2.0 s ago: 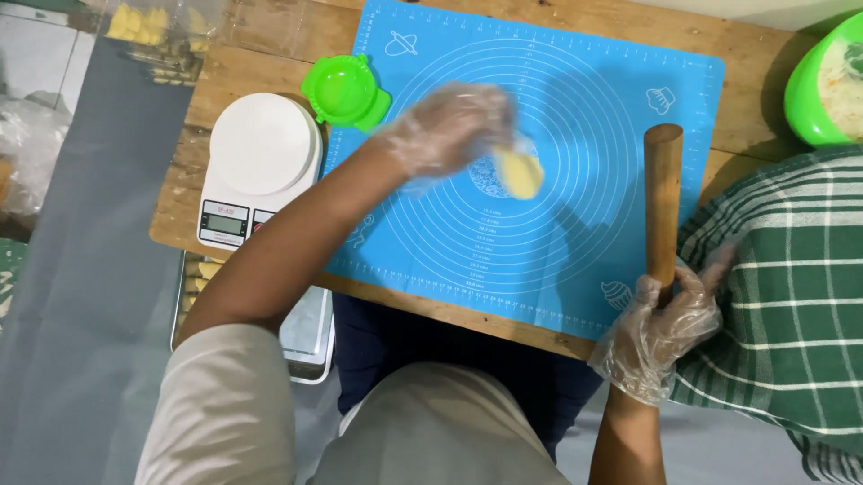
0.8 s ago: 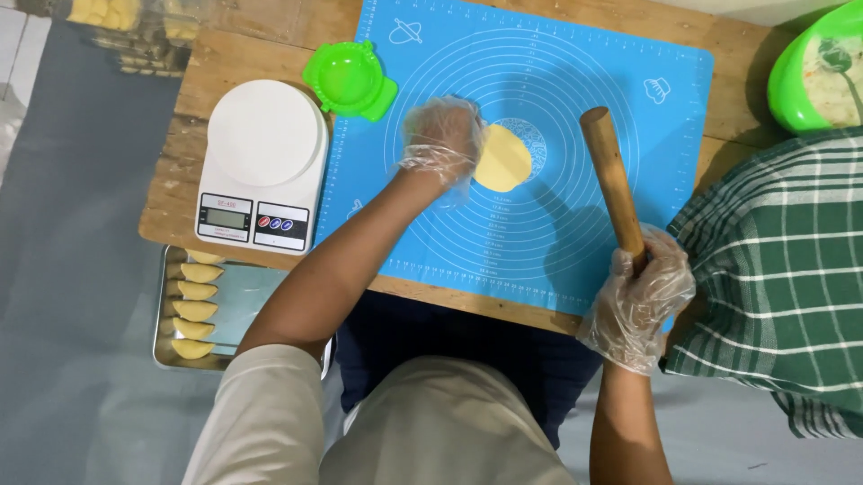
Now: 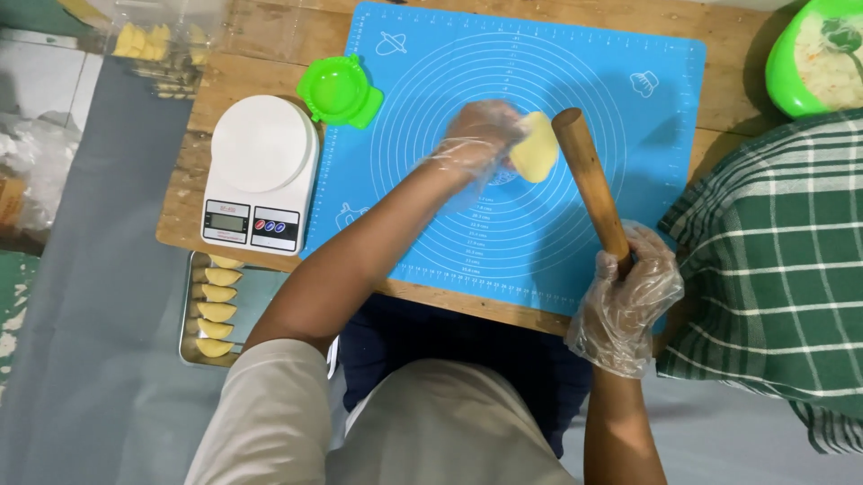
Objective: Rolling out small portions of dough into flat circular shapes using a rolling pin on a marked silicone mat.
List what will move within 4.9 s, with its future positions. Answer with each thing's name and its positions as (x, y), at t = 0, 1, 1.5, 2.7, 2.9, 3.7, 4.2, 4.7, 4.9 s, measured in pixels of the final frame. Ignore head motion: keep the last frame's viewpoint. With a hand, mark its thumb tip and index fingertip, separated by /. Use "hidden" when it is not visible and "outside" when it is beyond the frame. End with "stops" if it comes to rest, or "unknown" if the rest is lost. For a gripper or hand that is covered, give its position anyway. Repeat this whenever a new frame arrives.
wooden rolling pin: (595, 195) (504, 159) (505, 141) (501, 163) (499, 170) (506, 138) (491, 153) (485, 168) (481, 175)
flat yellow dough disc: (533, 147) (491, 152) stops
left hand: (526, 130)/(524, 132) (433, 95)/(441, 78) (490, 106)/(471, 58) (469, 155)/(480, 123) (452, 172)/(466, 139) (478, 101)/(486, 62) (462, 129)/(463, 89) (435, 173)/(449, 134) (427, 182)/(441, 148)
right hand: (608, 237)/(625, 232) (550, 196)/(569, 199) (543, 130)/(559, 103) (520, 176)/(552, 127) (518, 192)/(546, 145) (551, 116)/(583, 83) (520, 167)/(554, 120) (515, 204)/(542, 154) (514, 219)/(537, 166)

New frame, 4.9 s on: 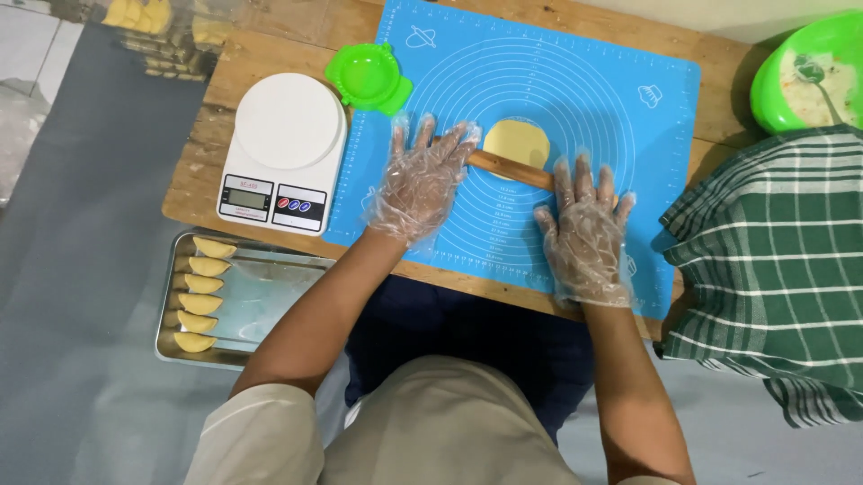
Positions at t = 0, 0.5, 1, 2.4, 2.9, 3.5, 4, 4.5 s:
wooden rolling pin: (510, 168) (515, 167) (525, 131) (525, 167) (515, 180) (522, 139) (512, 152) (508, 163)
left hand: (458, 172)/(472, 141) (470, 160)/(470, 137) (497, 118)/(495, 87) (482, 165)/(494, 144) (470, 172)/(475, 151) (501, 103)/(497, 68) (472, 135)/(478, 101) (454, 174)/(466, 143)
right hand: (539, 212)/(561, 163) (559, 180)/(572, 148) (566, 94)/(574, 63) (550, 205)/(578, 160) (544, 228)/(566, 187) (570, 132)/(590, 104) (553, 163)/(570, 122) (551, 190)/(559, 147)

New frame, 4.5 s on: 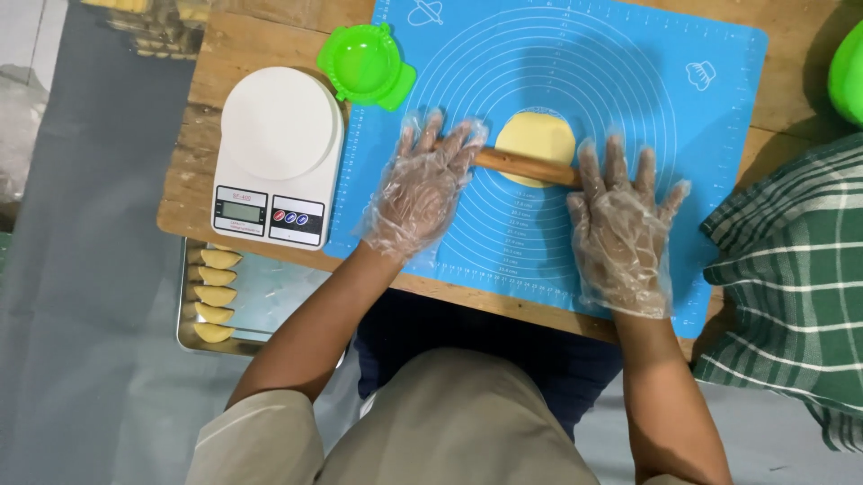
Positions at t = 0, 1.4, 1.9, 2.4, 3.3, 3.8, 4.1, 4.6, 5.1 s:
wooden rolling pin: (526, 166) (549, 141) (551, 160) (547, 174) (531, 180) (535, 150) (540, 140) (546, 130) (537, 140)
left hand: (465, 177)/(479, 142) (516, 133)/(533, 99) (518, 155)/(545, 134) (510, 159)/(534, 144) (493, 172)/(486, 133) (506, 95)/(502, 49) (519, 76)/(515, 29) (534, 41)/outside (530, 84)/(520, 25)
right hand: (575, 200)/(586, 148) (601, 121)/(612, 80) (587, 174)/(614, 125) (567, 213)/(611, 164) (582, 195)/(591, 154) (591, 129)/(608, 91) (595, 113)/(621, 74) (613, 92)/(641, 63) (594, 115)/(631, 74)

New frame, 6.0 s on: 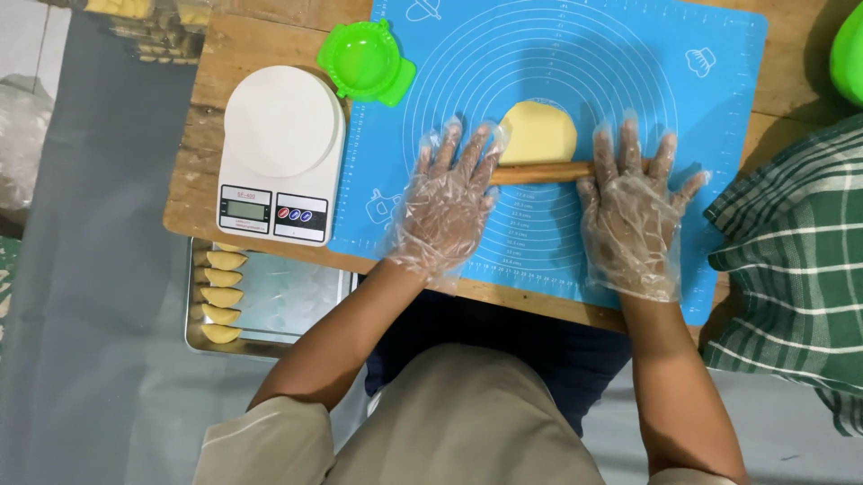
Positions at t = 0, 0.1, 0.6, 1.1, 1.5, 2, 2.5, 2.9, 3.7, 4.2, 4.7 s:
wooden rolling pin: (542, 172) (543, 178) (548, 163) (552, 129) (549, 152) (552, 172) (538, 187) (530, 188) (549, 132) (535, 155) (535, 177)
left hand: (496, 191)/(498, 138) (496, 201)/(502, 151) (516, 161)/(509, 115) (528, 85)/(522, 37) (533, 112)/(549, 61) (527, 146)/(551, 104) (499, 170)/(516, 136) (490, 187)/(498, 140) (530, 66)/(532, 17) (503, 116)/(501, 62) (496, 184)/(499, 126)
right hand: (584, 180)/(602, 127) (584, 192)/(602, 138) (594, 153)/(606, 118) (605, 93)/(616, 52) (596, 156)/(614, 108) (574, 205)/(613, 153) (551, 251)/(588, 197) (563, 232)/(580, 184) (606, 92)/(643, 47) (588, 140)/(606, 93) (579, 179)/(591, 131)

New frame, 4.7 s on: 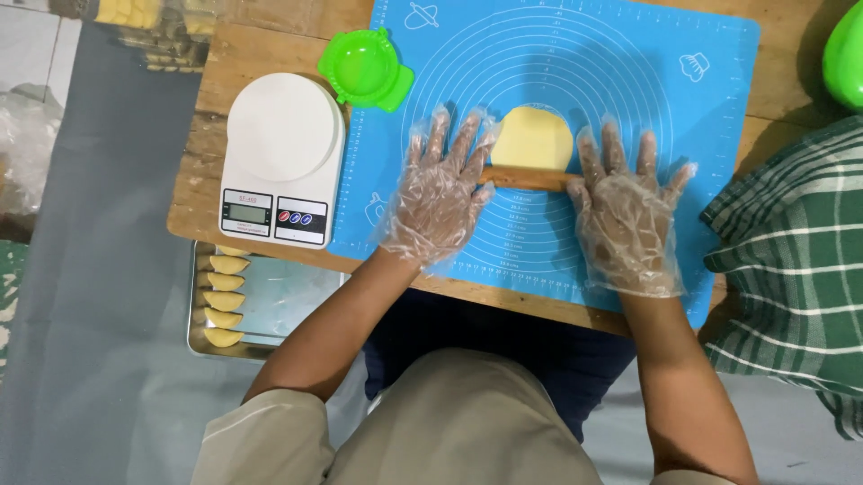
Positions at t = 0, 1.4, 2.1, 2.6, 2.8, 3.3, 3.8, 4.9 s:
wooden rolling pin: (530, 179) (627, 169) (627, 169) (637, 165) (628, 166) (634, 164) (560, 156) (552, 132)
flat yellow dough disc: (531, 145) (529, 148) (542, 143) (575, 63) (543, 129) (539, 137) stops
left hand: (492, 186)/(494, 129) (493, 131)/(491, 131) (529, 111)/(531, 110) (575, 66)/(544, 100) (539, 149)/(537, 149) (525, 175)/(521, 139) (528, 105)/(536, 53) (532, 117)/(557, 74)
right hand: (574, 180)/(586, 133) (648, 217)/(671, 200) (656, 221)/(673, 207) (669, 226)/(678, 212) (660, 227)/(673, 215) (658, 221)/(673, 211) (602, 188)/(615, 172) (586, 140)/(619, 91)

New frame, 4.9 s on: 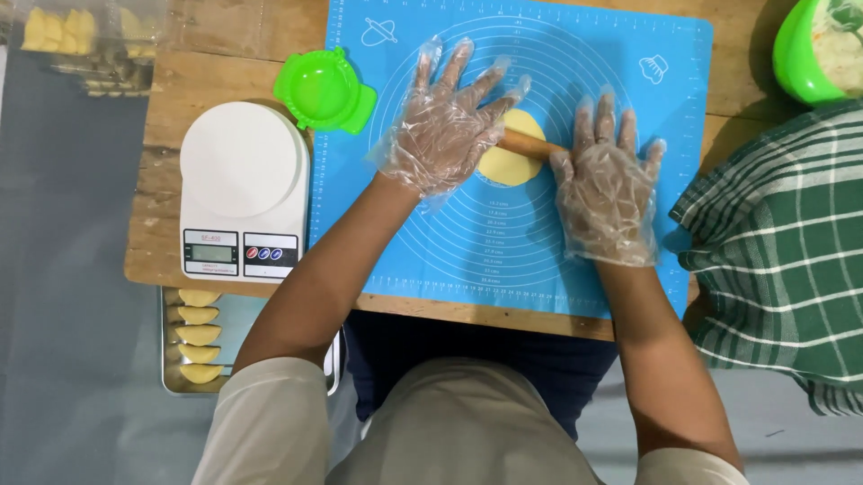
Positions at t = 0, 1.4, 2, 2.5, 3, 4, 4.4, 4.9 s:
wooden rolling pin: (523, 144) (509, 177) (531, 147) (516, 152) (514, 162) (511, 188) (509, 176) (521, 127)
left hand: (502, 131)/(524, 86) (472, 185)/(493, 163) (537, 78)/(552, 29) (495, 96)/(507, 48) (481, 136)/(487, 87) (456, 204)/(467, 167) (461, 177)/(459, 141) (480, 92)/(482, 43)
right hand: (558, 150)/(586, 99) (538, 217)/(558, 170) (580, 146)/(606, 108) (563, 162)/(590, 114) (554, 173)/(576, 120) (548, 229)/(564, 173) (562, 191)/(571, 145) (566, 76)/(587, 34)

